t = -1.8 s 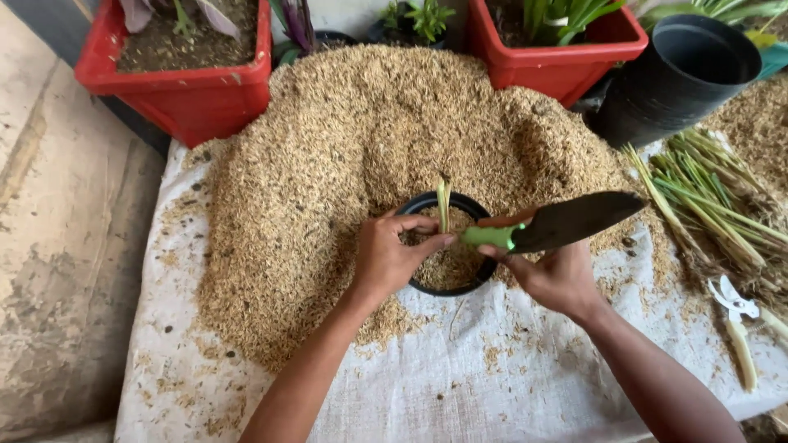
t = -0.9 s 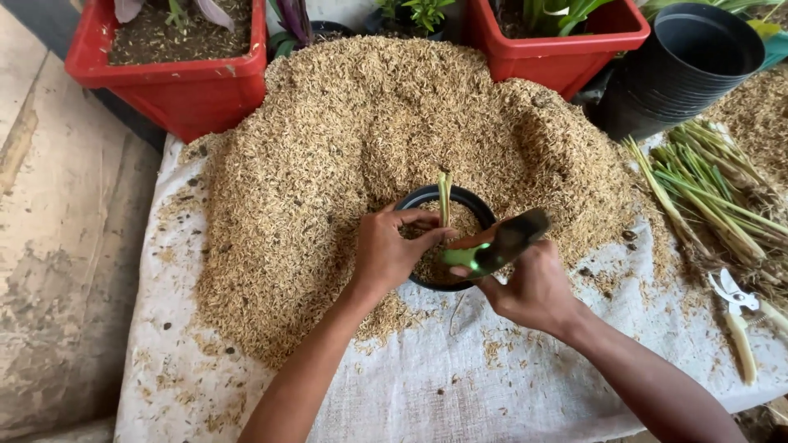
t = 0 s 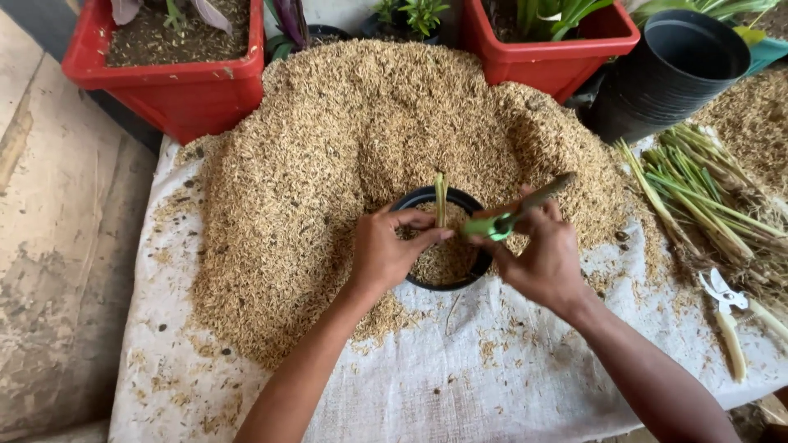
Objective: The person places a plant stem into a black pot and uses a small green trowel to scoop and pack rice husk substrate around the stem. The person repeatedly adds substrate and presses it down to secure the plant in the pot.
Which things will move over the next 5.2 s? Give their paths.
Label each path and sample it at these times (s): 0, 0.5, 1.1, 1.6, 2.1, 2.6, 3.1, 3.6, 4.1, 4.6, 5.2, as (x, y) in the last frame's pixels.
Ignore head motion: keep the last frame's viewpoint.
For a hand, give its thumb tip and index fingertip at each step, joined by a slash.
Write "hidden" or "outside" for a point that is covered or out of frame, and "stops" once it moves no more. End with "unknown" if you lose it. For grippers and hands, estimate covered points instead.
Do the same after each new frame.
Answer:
green-handled trowel: (515, 214) (516, 196) (502, 224) (494, 224) (506, 238) (504, 255) (521, 214) (544, 191) (521, 204) (522, 204) (540, 204)
pale green plant stem: (441, 204) (447, 202) (459, 202) (457, 198) (457, 199) (461, 196) (462, 203) (499, 219) stops
left hand: (448, 232)/(435, 224) (444, 233)/(433, 224) (450, 237)/(437, 230) (449, 229)/(435, 222) (446, 228)/(434, 222) (448, 232)/(438, 224) (456, 233)/(436, 211) (460, 299)/(410, 184) (489, 295)/(391, 202) (467, 300)/(394, 212) (471, 300)/(400, 217)
right hand: (469, 246)/(483, 233) (462, 211)/(479, 202) (471, 247)/(484, 236) (472, 249)/(478, 233) (460, 263)/(478, 260) (462, 276)/(470, 267) (485, 242)/(488, 227) (513, 219)/(514, 207) (509, 237)/(502, 230) (507, 243)/(503, 233) (500, 234)/(499, 216)

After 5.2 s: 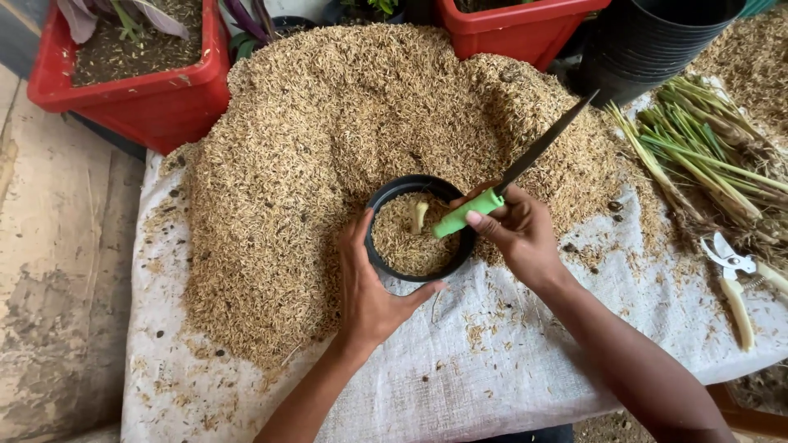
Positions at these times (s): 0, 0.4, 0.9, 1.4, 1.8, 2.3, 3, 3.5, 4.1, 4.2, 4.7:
green-handled trowel: (506, 182) (507, 189) (508, 206) (475, 224) (488, 250) (481, 233) (487, 222) (481, 240) (451, 250) (468, 237) (476, 232)
pale green plant stem: (420, 218) (420, 218) (413, 201) (401, 196) (394, 195) (390, 201) (392, 197) (386, 198) (380, 201) stops
left hand: (444, 287)/(365, 208) (420, 269)/(391, 206) (417, 227)/(411, 216) (412, 226)/(407, 221) (408, 227)/(403, 223) (409, 221)/(405, 213) (409, 226)/(402, 220) stops
right hand: (466, 217)/(467, 198) (462, 225)/(463, 204) (459, 234)/(463, 214) (433, 244)/(450, 240) (430, 268)/(440, 268) (431, 255)/(444, 240) (435, 234)/(449, 231) (425, 253)/(437, 259) (413, 272)/(424, 270) (416, 268)/(425, 259) (445, 259)/(456, 253)

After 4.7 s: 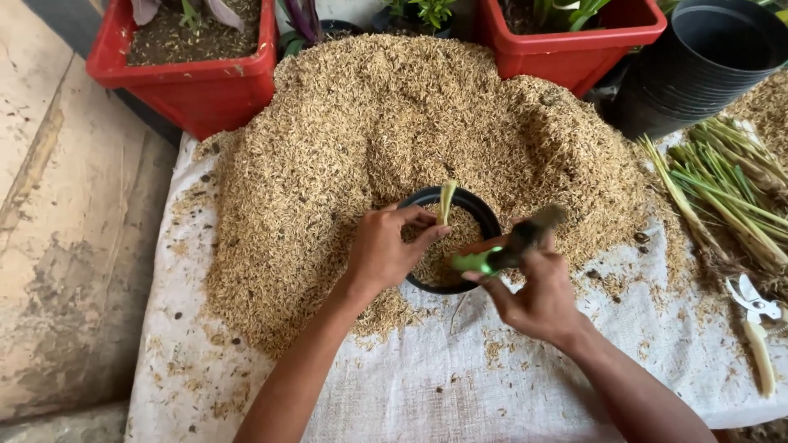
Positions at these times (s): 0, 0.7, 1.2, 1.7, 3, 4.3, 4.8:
green-handled trowel: (510, 249) (511, 211) (483, 192) (498, 235) (477, 271) (508, 232) (498, 205)
right hand: (475, 272)/(487, 267) (471, 235)/(491, 221) (462, 216)/(478, 202) (467, 257)/(480, 240) (435, 277)/(444, 273) (481, 252)/(488, 240) (470, 232)/(488, 218)

